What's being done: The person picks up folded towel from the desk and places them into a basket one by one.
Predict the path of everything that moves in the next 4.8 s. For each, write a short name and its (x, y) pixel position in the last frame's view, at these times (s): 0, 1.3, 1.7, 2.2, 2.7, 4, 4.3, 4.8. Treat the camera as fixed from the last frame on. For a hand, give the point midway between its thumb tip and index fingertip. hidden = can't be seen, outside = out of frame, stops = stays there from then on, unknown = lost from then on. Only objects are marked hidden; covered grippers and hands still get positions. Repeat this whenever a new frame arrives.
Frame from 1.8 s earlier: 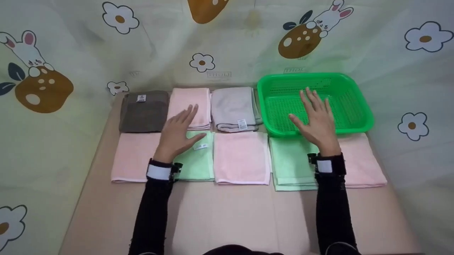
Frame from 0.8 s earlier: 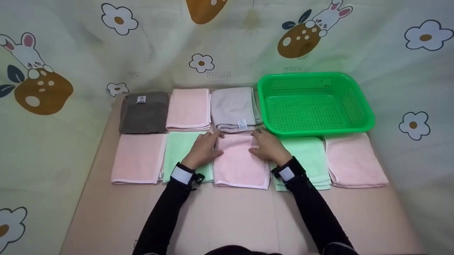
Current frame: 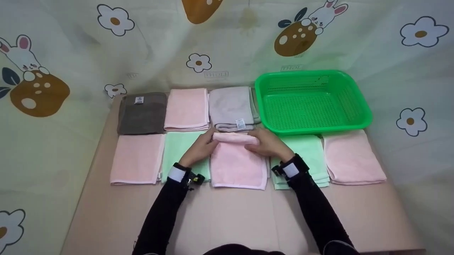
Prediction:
folded pink towel: (238, 161) (237, 137) (240, 136) (255, 122) (282, 96) (285, 105) (288, 107) (290, 110)
left hand: (217, 139) (210, 127) (214, 128) (216, 127) (202, 146) stops
right hand: (241, 145) (249, 120) (250, 115) (263, 100) (290, 73) (290, 90) (299, 89) (307, 97)

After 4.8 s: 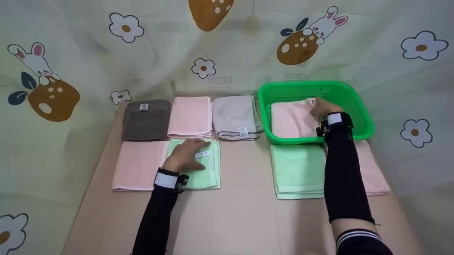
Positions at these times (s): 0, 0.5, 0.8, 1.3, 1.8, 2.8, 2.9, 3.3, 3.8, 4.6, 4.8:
folded green towel with label: (196, 169) (196, 169) (196, 169) (196, 169) (196, 169) (196, 169) (196, 169) (199, 156) (233, 159) (239, 159) (242, 157)
right hand: (310, 106) (302, 105) (305, 108) (304, 107) (299, 94) (293, 134) stops

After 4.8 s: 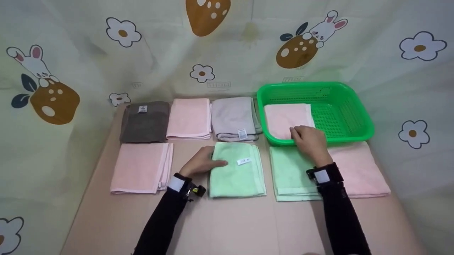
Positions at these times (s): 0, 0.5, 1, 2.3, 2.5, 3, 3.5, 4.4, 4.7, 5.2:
folded green towel with label: (237, 169) (237, 160) (238, 164) (240, 153) (246, 148) (275, 121) (296, 106) (293, 116) (288, 118) (287, 120)
left hand: (225, 160) (227, 150) (228, 155) (223, 141) (228, 136) (252, 108) (278, 98) (273, 115) (271, 122) (268, 128)
right hand: (290, 136) (287, 130) (252, 136) (252, 138) (257, 134) (289, 109) (312, 93) (302, 107) (298, 118) (298, 125)

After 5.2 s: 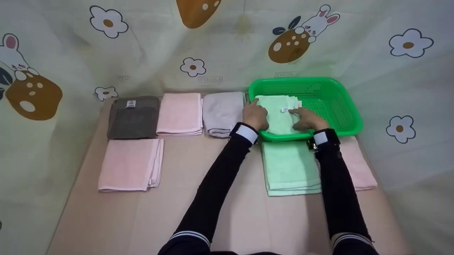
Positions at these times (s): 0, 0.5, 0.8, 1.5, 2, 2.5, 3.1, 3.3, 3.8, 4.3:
folded pink towel with white trim: (132, 164) (132, 164) (132, 164) (132, 164) (135, 168) (141, 168) (199, 171) (219, 172) (228, 174) (227, 175)
left hand: (260, 123) (270, 115) (260, 114) (176, 124) (111, 159) (121, 171) (182, 166) (204, 164) (215, 165) (216, 162)
right hand: (289, 121) (291, 115) (285, 111) (278, 133) (279, 134) (280, 134) (279, 133) (279, 134) (280, 134) (258, 135)

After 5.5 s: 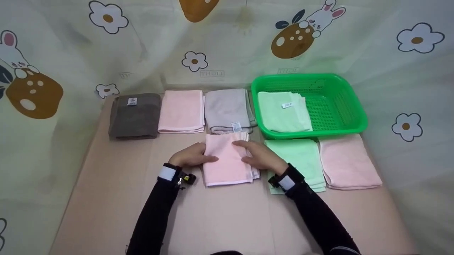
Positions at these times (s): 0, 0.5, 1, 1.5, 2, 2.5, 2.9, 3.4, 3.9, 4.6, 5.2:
folded pink towel with white trim: (228, 159) (231, 142) (245, 124) (286, 101) (287, 106) (282, 111) stops
left hand: (214, 158) (215, 142) (225, 128) (261, 101) (269, 107) (265, 118) (269, 119) (266, 126) (268, 119) unknown
right hand: (235, 152) (240, 137) (261, 119) (301, 101) (305, 105) (302, 110) (294, 116) (295, 120) (295, 118) (284, 114) (278, 127)

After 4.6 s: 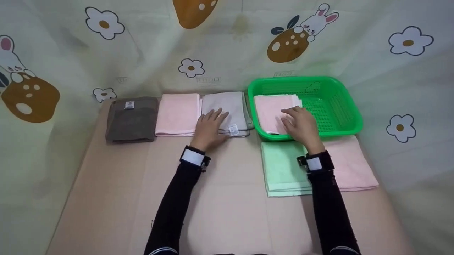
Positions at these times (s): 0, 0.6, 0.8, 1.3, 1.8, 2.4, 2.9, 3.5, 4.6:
folded light gray towel: (226, 113) (226, 115) (227, 120) (225, 142) (224, 152) (223, 151) (225, 153) (225, 126) (289, 96)
right hand: (281, 118) (275, 130) (275, 130) (275, 130) (276, 127) (242, 159) (238, 161) (243, 143) (300, 106)

